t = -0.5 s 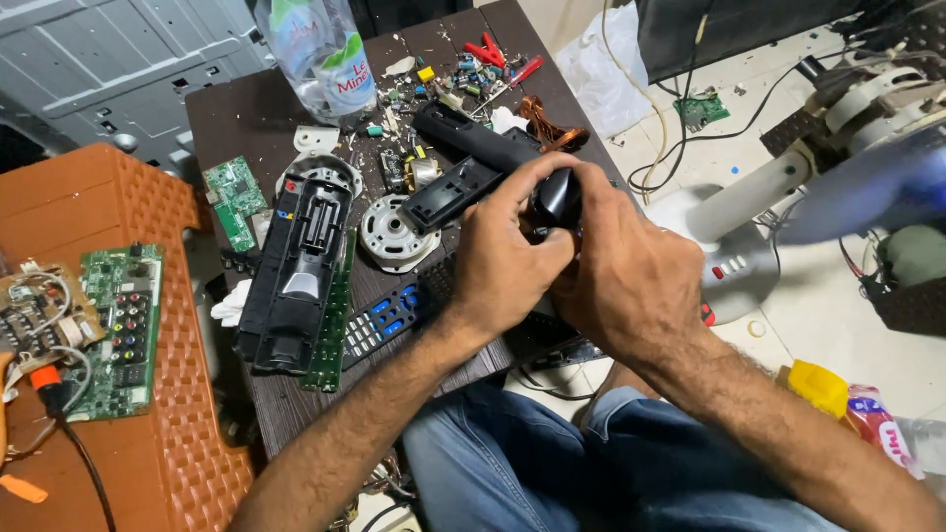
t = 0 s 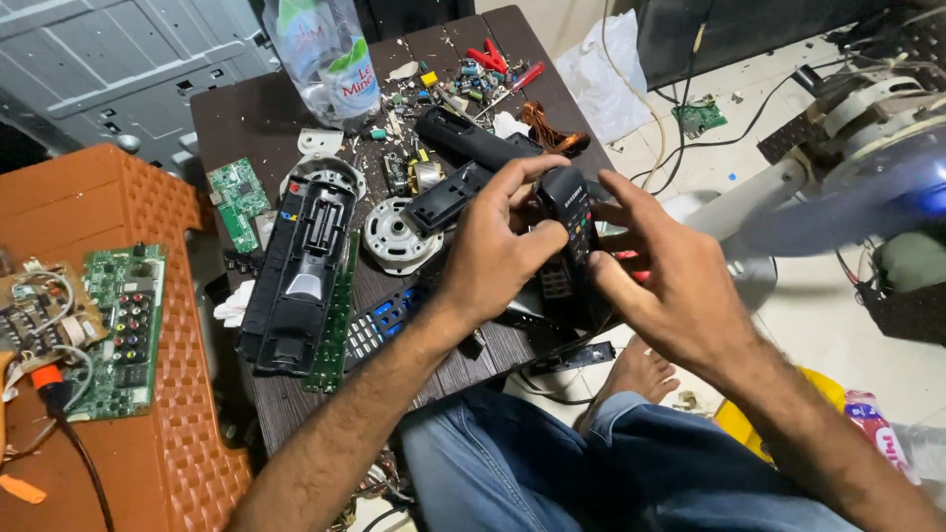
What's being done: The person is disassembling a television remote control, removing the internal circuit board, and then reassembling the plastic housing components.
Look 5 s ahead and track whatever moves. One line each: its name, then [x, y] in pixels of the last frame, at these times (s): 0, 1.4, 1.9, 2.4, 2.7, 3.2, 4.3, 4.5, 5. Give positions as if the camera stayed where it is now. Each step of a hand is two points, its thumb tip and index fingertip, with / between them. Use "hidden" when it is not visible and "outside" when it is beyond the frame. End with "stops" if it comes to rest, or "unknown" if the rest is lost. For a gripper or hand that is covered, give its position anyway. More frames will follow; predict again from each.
black remote back shell with green circuit board: [562, 233] [558, 244] [579, 259] [598, 247] [591, 260] [552, 228] [540, 222] [536, 220] [545, 225]
black remote front shell with buttons: [579, 233] [578, 244] [596, 247] [628, 231] [614, 242] [576, 227] [559, 222] [557, 220] [565, 225]
left hand: [552, 235]/[566, 166] [569, 245]/[581, 209] [588, 279]/[597, 190] [611, 288]/[605, 192] [593, 298]/[606, 206] [569, 250]/[571, 172] [556, 248]/[553, 177] [550, 237]/[549, 174] [559, 247]/[562, 179]
right hand: [606, 269]/[606, 178] [612, 267]/[582, 213] [605, 265]/[602, 191] [628, 256]/[622, 204] [627, 264]/[618, 201] [592, 291]/[601, 222] [576, 291]/[577, 212] [577, 295]/[578, 212] [581, 297]/[573, 234]

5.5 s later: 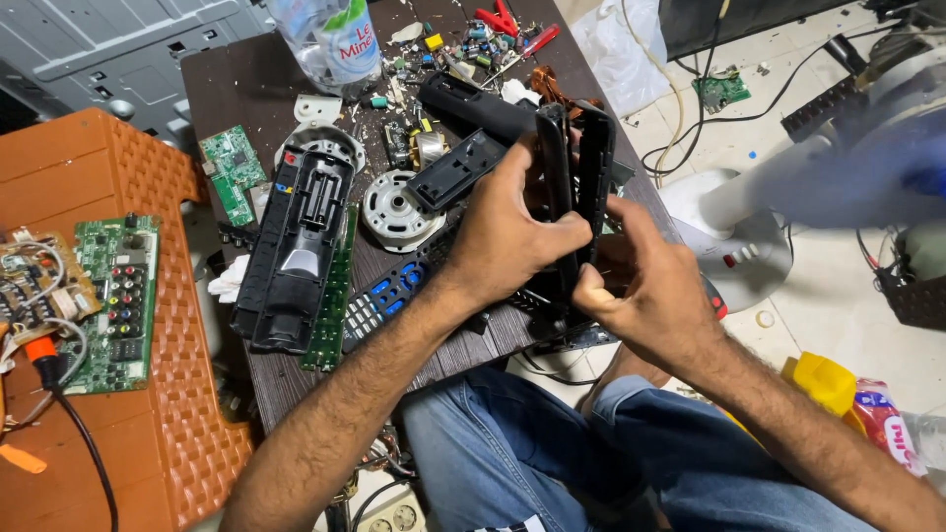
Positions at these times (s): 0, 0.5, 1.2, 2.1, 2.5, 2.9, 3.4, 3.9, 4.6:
black remote back shell with green circuit board: [560, 204] [559, 204] [539, 178] [562, 171] [637, 214] [601, 249] [592, 207] [563, 210] [556, 220]
black remote front shell with buttons: [593, 204] [595, 204] [560, 178] [583, 168] [675, 216] [621, 247] [608, 205] [585, 206] [578, 215]
left hand: [575, 223]/[572, 148] [575, 228]/[576, 142] [542, 187]/[551, 138] [581, 237]/[601, 170] [588, 255]/[622, 162] [615, 220]/[632, 195] [604, 225]/[609, 169] [572, 238]/[538, 88] [552, 199]/[544, 116]
right hand: [598, 279]/[601, 201] [600, 278]/[599, 205] [580, 294]/[583, 194] [611, 261]/[606, 190] [634, 279]/[641, 190] [635, 287]/[607, 203] [613, 288]/[620, 186] [606, 279]/[602, 203] [607, 284]/[599, 212]

